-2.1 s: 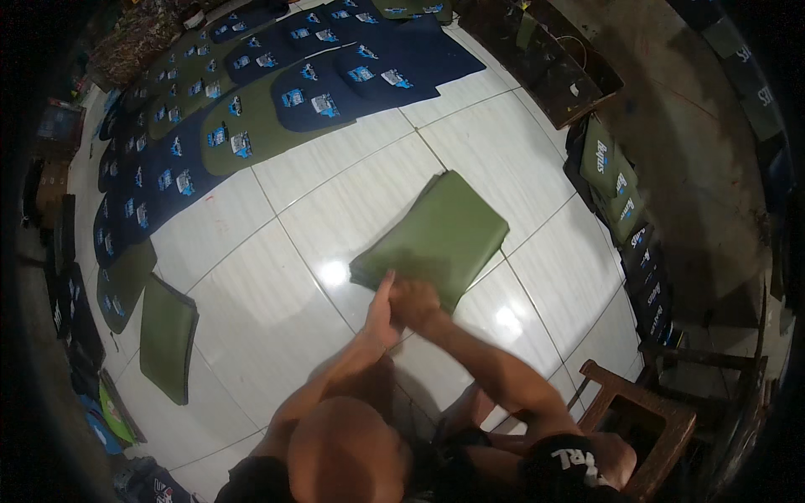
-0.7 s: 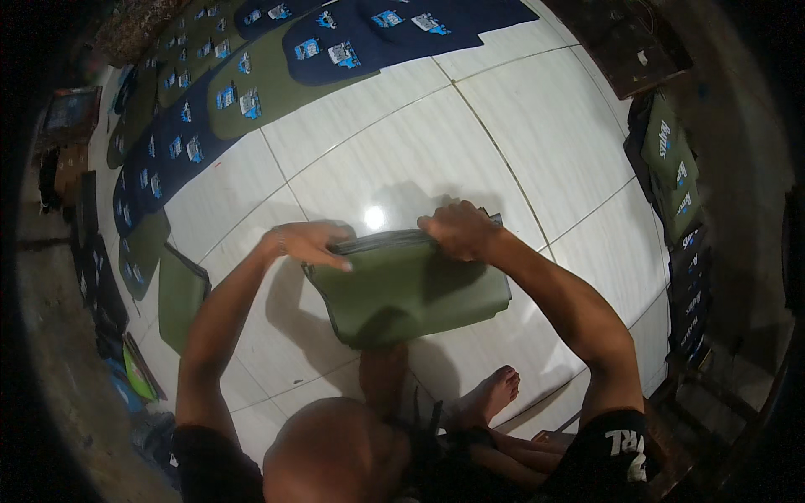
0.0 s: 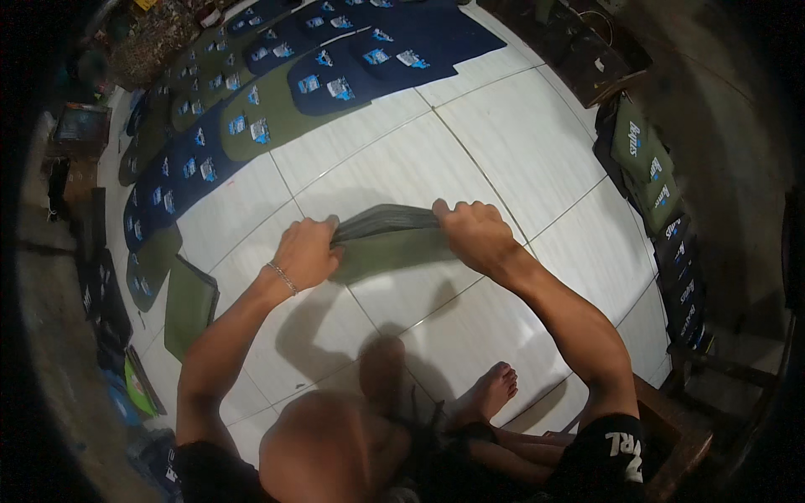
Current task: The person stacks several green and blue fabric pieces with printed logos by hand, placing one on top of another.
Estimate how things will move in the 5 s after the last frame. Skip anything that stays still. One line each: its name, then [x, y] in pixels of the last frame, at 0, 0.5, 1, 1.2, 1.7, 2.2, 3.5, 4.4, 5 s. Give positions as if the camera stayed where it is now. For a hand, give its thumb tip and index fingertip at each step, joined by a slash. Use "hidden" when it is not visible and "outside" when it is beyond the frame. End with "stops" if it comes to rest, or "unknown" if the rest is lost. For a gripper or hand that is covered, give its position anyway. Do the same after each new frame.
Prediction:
stack of olive green fabric pieces: [391, 241] [390, 227] [390, 229] [387, 223] [393, 250] [411, 274] [395, 280] [396, 285] [397, 288]
left hand: [333, 254]/[327, 241] [342, 242]/[336, 207] [335, 239]/[329, 215] [337, 251]/[328, 213] [348, 265]/[346, 247] [361, 299]/[356, 289] [351, 332]/[360, 333] [364, 326]/[356, 335] [350, 319]/[356, 333]
right hand: [454, 227]/[451, 221] [448, 228]/[447, 213] [452, 237]/[448, 216] [456, 225]/[454, 206] [446, 217]/[437, 201] [471, 224]/[480, 207] [433, 244]/[452, 232] [440, 247]/[452, 239] [441, 242]/[453, 236]

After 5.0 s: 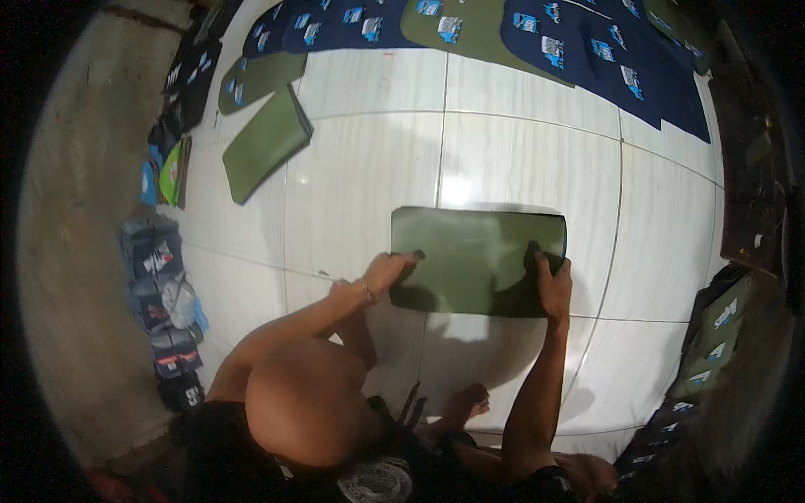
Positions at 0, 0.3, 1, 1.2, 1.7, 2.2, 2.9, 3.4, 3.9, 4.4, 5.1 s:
stack of olive green fabric pieces: [478, 262] [480, 258] [493, 260] [499, 260] [487, 264] [486, 269] [470, 258] [305, 166] [252, 141] [268, 144] [269, 145]
left hand: [419, 255]/[412, 268] [412, 261]/[414, 267] [435, 266]/[435, 257] [447, 265]/[445, 254] [439, 249]/[437, 247] [436, 260]/[437, 247] [421, 251]/[423, 232] [267, 184]/[269, 166] [224, 165]/[230, 162] [240, 169]/[245, 170] [227, 171]/[237, 172]
right hand: [544, 257]/[556, 258] [544, 257]/[555, 262] [569, 255]/[569, 262] [563, 263]/[562, 264] [549, 293]/[553, 293] [553, 290]/[555, 293] [525, 283]/[530, 273] [354, 144]/[359, 129] [271, 108]/[282, 99] [286, 113]/[298, 109] [285, 111]/[307, 100]

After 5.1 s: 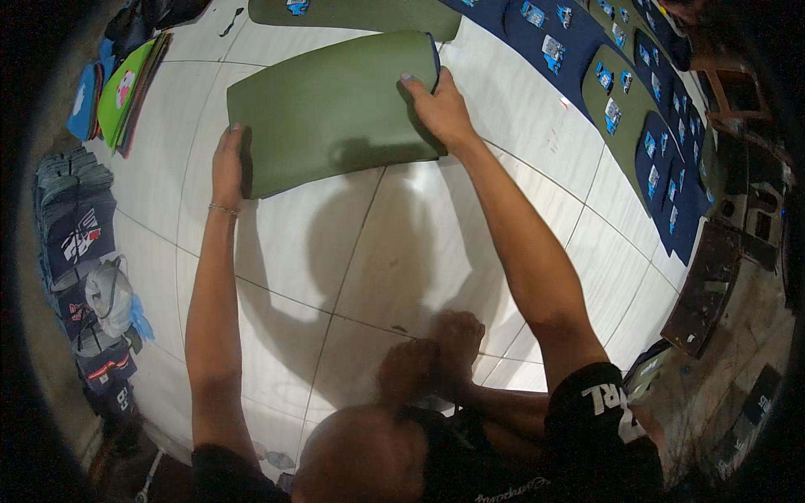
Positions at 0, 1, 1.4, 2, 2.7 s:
stack of olive green fabric pieces: [337, 113] [335, 110] [334, 111] [335, 114] [491, 179]
left hand: [236, 127]/[243, 127] [265, 119]/[259, 129] [261, 120]/[255, 135] [256, 118]/[256, 141] [410, 170]/[395, 166]
right hand: [408, 82]/[431, 79] [393, 81]/[425, 80] [391, 81]/[428, 80] [400, 84]/[418, 95] [548, 196]/[560, 190]

